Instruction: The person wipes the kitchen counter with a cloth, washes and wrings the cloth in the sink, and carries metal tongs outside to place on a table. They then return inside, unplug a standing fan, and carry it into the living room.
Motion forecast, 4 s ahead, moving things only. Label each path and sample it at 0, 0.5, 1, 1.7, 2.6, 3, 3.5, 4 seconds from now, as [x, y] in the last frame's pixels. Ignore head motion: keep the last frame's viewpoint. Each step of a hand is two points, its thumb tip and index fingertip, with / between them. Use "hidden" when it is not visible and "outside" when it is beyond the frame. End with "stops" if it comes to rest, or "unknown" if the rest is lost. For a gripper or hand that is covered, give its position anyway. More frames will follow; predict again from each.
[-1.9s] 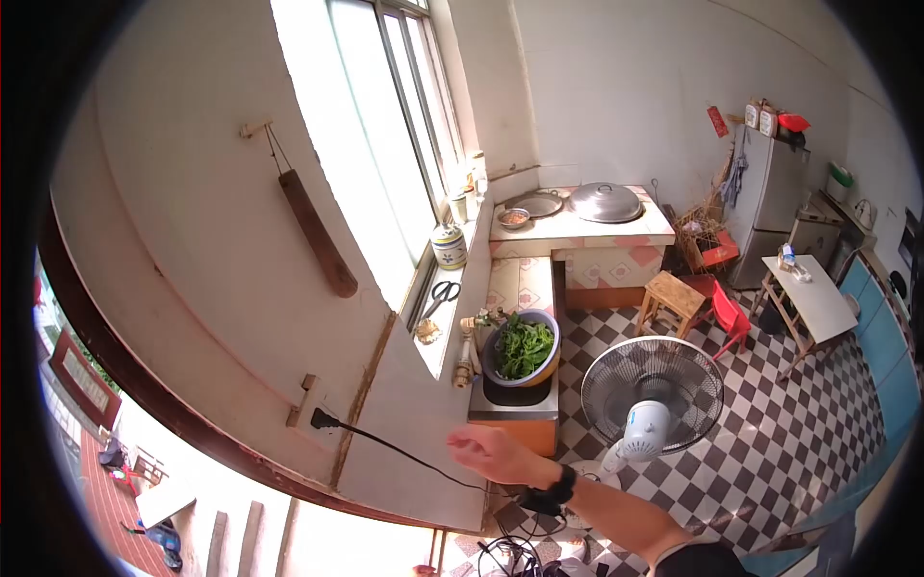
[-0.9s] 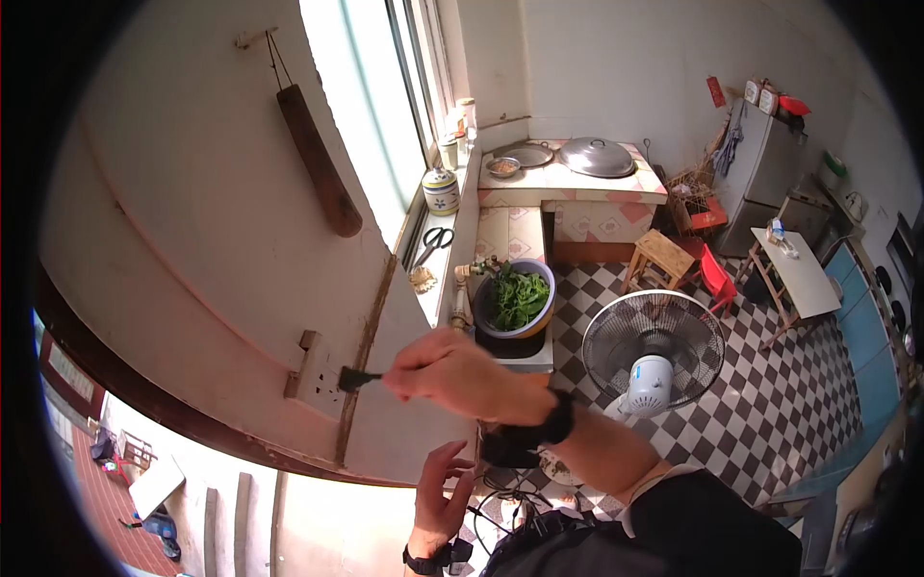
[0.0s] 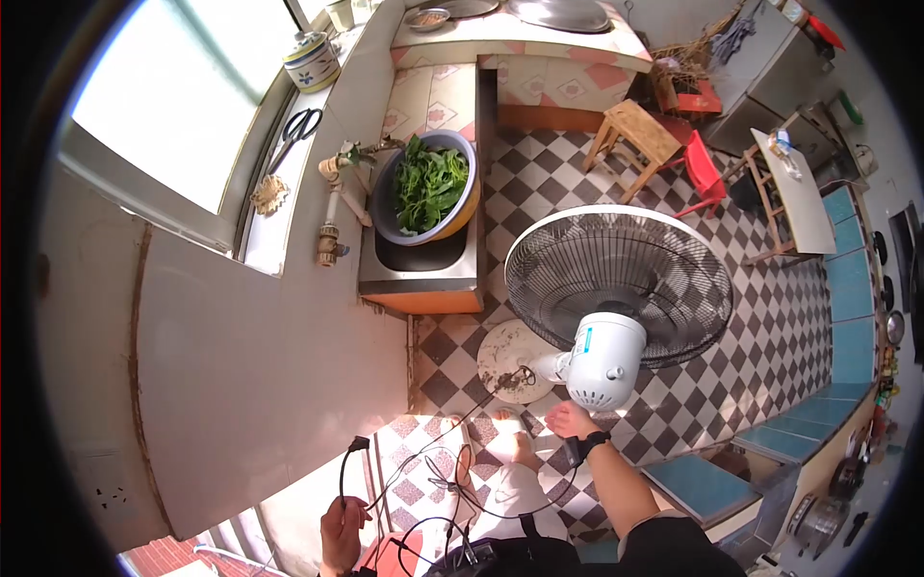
white standing fan: [603, 358] [603, 358] [603, 358] [642, 336] [430, 533] [347, 570] [261, 533] [209, 487]
black power cord with plug: [345, 464] [357, 499] [353, 505] [362, 568] outside outside outside [166, 534]
left hand: [351, 502]/[366, 509] [370, 527]/[378, 529] [365, 530]/[377, 531] outside/[397, 576] outside outside outside [166, 538]/[171, 535]
right hand: [560, 402]/[552, 407] [538, 356]/[531, 359] [511, 405]/[512, 397] [536, 373]/[543, 366] [472, 492]/[481, 476] [397, 530]/[410, 517] [320, 518]/[338, 503] [261, 486]/[277, 475]

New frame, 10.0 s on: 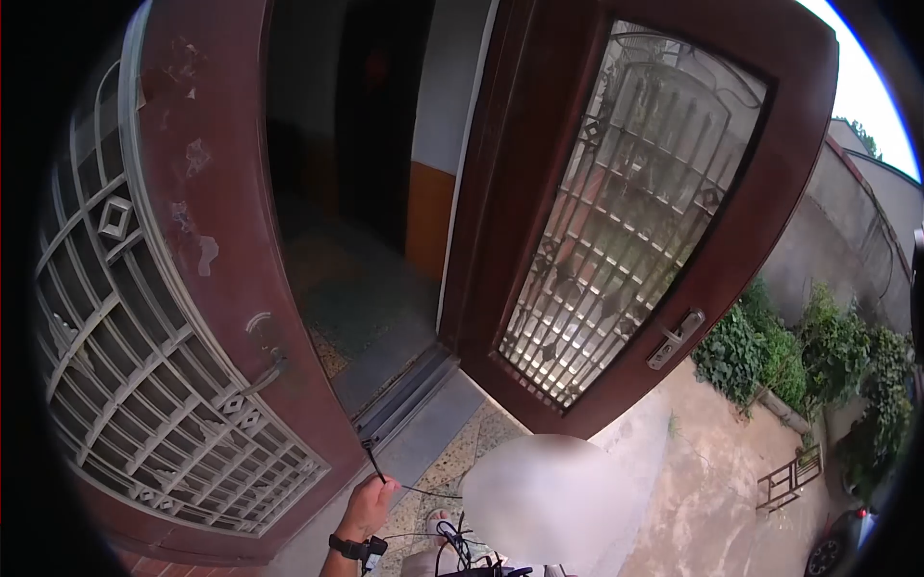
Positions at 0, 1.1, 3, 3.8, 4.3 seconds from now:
white standing fan: hidden hidden [172, 268] [117, 295] [92, 282]
black power cord with plug: [375, 464] [356, 220] [98, 295] [57, 332] hidden
left hand: [390, 484]/[394, 486] [356, 226]/[356, 234] [99, 292]/[102, 291] [59, 328]/[62, 330] unknown
right hand: outside [440, 335]/[451, 344] [179, 263]/[189, 266] [109, 305]/[117, 301] [81, 321]/[84, 319]

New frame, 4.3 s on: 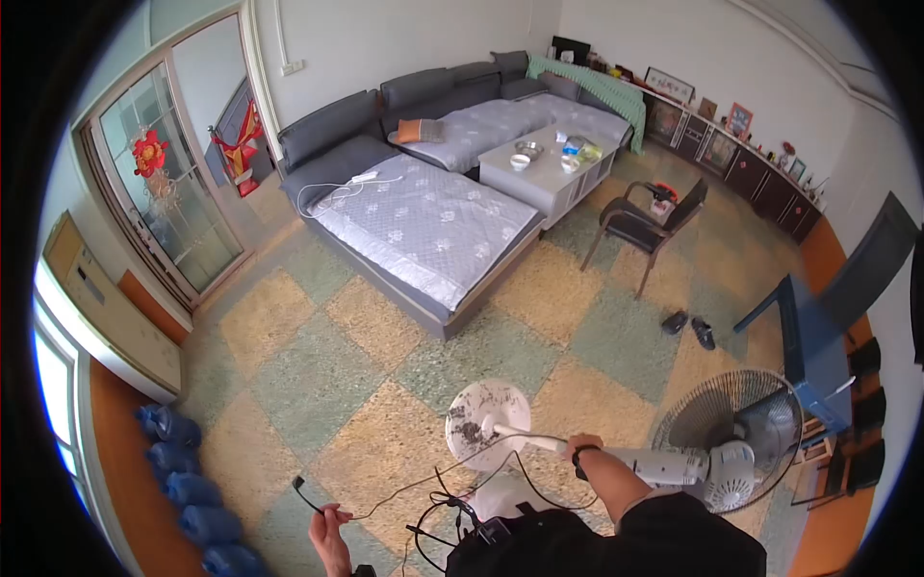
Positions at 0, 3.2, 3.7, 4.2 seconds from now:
white standing fan: [679, 464] hidden hidden [274, 185]
black power cord with plug: [308, 499] hidden hidden [230, 180]

